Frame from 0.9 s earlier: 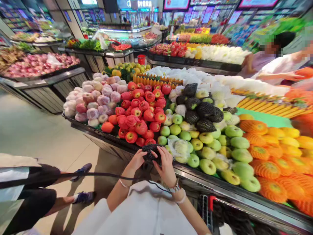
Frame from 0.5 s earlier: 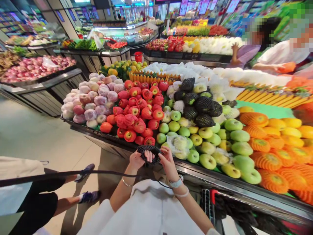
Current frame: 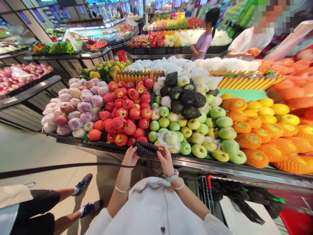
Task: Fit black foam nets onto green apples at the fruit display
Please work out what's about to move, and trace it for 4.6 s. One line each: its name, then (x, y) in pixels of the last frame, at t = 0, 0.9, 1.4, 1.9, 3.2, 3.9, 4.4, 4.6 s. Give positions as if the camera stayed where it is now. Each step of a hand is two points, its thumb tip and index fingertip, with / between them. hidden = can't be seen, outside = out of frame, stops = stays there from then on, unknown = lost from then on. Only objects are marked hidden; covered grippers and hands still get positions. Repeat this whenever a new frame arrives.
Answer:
black foam net: (146, 149) (153, 149) (142, 144) (139, 138) (144, 137) (147, 141) (147, 144) (144, 147)
green apple: (218, 112) (218, 112) (219, 110) (223, 107) (149, 134) (150, 136) (148, 139) (147, 144)
left hand: (138, 147)/(139, 145) (148, 154)/(149, 148) (137, 144)/(136, 139) (137, 141)/(132, 135) (146, 143)/(140, 132) (141, 142)/(140, 134) (138, 137)/(139, 138) (137, 137)/(137, 138)
right hand: (158, 150)/(157, 146) (156, 153)/(155, 141) (216, 113)/(225, 109) (213, 110)/(227, 103) (145, 149)/(153, 127) (150, 142)/(154, 129) (150, 143)/(150, 133) (150, 147)/(146, 137)

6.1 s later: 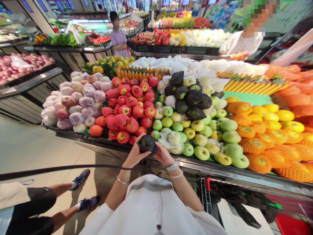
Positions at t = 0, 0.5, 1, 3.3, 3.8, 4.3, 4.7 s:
black foam net: (147, 144) (144, 143) (143, 144) (148, 150) (166, 136) (214, 92) (206, 93)
green apple: (148, 144) (145, 143) (144, 144) (148, 150) (166, 136) (214, 92) (206, 93)
left hand: (150, 151)/(144, 134) (152, 150)/(130, 135) (139, 151)/(136, 138) unknown
right hand: (155, 142)/(149, 142) (155, 143)/(151, 140) (151, 152)/(155, 134) (154, 150)/(148, 144) (172, 140)/(174, 127) (216, 88)/(223, 89) (211, 90)/(220, 90)

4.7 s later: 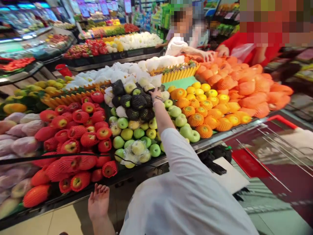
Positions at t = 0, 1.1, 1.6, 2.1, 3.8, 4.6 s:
black foam net: hidden hidden hidden (196, 140) (102, 193) (109, 192)
left hand: (96, 192)/(94, 186) (101, 188)/(102, 184) (104, 191)/(104, 189) (94, 199)/(99, 190) unknown

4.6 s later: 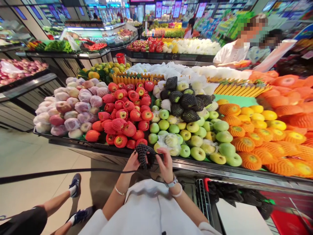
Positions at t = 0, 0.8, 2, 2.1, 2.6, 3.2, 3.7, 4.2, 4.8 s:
black foam net: (145, 155) (147, 158) (98, 143) (83, 144) (134, 141) (140, 151) (150, 153) (148, 158) (149, 157)
green apple: (184, 151) (184, 151) (184, 150) (185, 150) (187, 145) (160, 150) (159, 151) (156, 156) (160, 156)
left hand: (138, 152)/(143, 151) (142, 158)/(140, 154) (95, 142)/(98, 139) (83, 142)/(86, 140) (131, 141)/(128, 138) (137, 154)/(139, 154) (145, 158)/(146, 159) (141, 161)/(140, 149) (140, 159)/(141, 149)
right hand: (156, 155)/(157, 148) (151, 154)/(147, 148) (180, 152)/(186, 144) (181, 152)/(187, 144) (187, 150)/(191, 137) (167, 155)/(160, 140) (162, 156)/(155, 148) (158, 160)/(153, 150) (164, 158)/(157, 150)

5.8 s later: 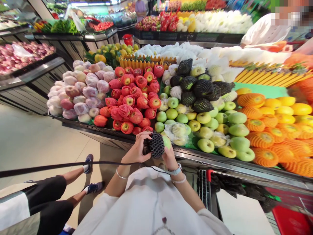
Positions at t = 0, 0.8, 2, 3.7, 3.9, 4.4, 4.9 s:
black foam net: (156, 145) (155, 148) (152, 146) (149, 157) (149, 156) (149, 152) (145, 143)
green apple: (164, 142) (161, 145) (159, 146) (154, 158) (154, 157) (152, 154) (146, 143)
left hand: (151, 152)/(153, 138) (153, 157)/(152, 144) (149, 151)/(152, 144) (150, 162)/(150, 144) (151, 164)/(151, 144) (151, 159)/(152, 144) (139, 143)/(142, 133)
right hand: (164, 146)/(162, 136) (163, 147)/(161, 138) (160, 147)/(159, 139) (157, 149)/(154, 145) (158, 149)/(158, 145) (158, 149)/(159, 148) (157, 144)/(156, 140)

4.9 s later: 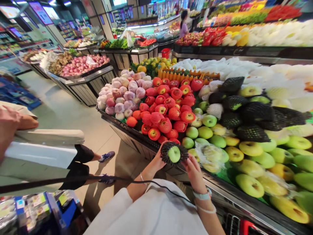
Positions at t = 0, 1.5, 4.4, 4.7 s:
black foam net: (172, 154) (187, 159) (188, 160) (206, 161)
green apple: (174, 154) (187, 159) (188, 160) (206, 161)
left hand: (169, 152)/(170, 142) (191, 169)/(190, 146) unknown
right hand: (186, 159)/(185, 155) (196, 156)/(187, 152) (189, 170)/(197, 151) (207, 168)/(215, 154)

